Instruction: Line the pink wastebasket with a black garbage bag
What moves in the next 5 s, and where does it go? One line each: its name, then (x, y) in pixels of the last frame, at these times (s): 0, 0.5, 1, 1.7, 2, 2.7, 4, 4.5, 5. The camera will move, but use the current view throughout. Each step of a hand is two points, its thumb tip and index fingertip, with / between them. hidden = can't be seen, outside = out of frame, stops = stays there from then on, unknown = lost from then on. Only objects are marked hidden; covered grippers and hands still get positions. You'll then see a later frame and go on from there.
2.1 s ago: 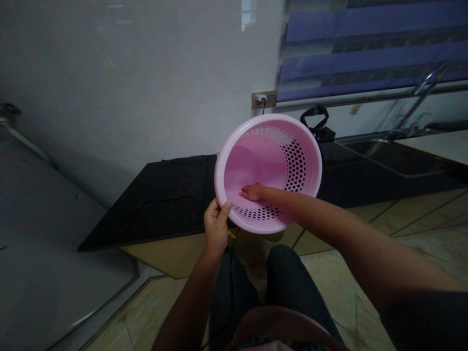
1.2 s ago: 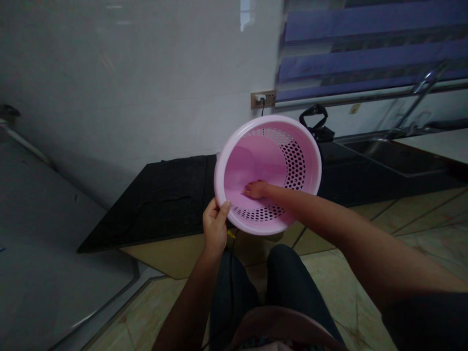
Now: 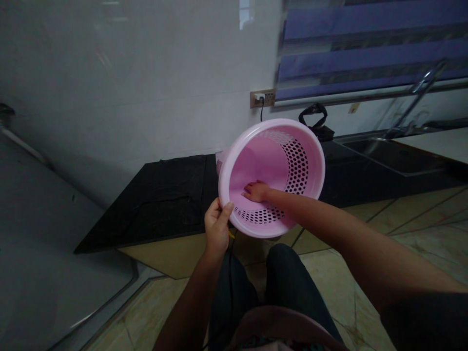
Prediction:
pink plastic wastebasket: (271, 177) (270, 176) (272, 176) (272, 176) (272, 174) (272, 174) (274, 175) (279, 185) (273, 179)
left hand: (232, 201)/(232, 200) (231, 202)/(228, 201) (240, 211)/(228, 200) (240, 214)/(228, 198) (239, 212)/(228, 195) (238, 211)/(227, 195) (239, 207)/(229, 195) (229, 199)/(226, 199) (225, 195)/(223, 196)

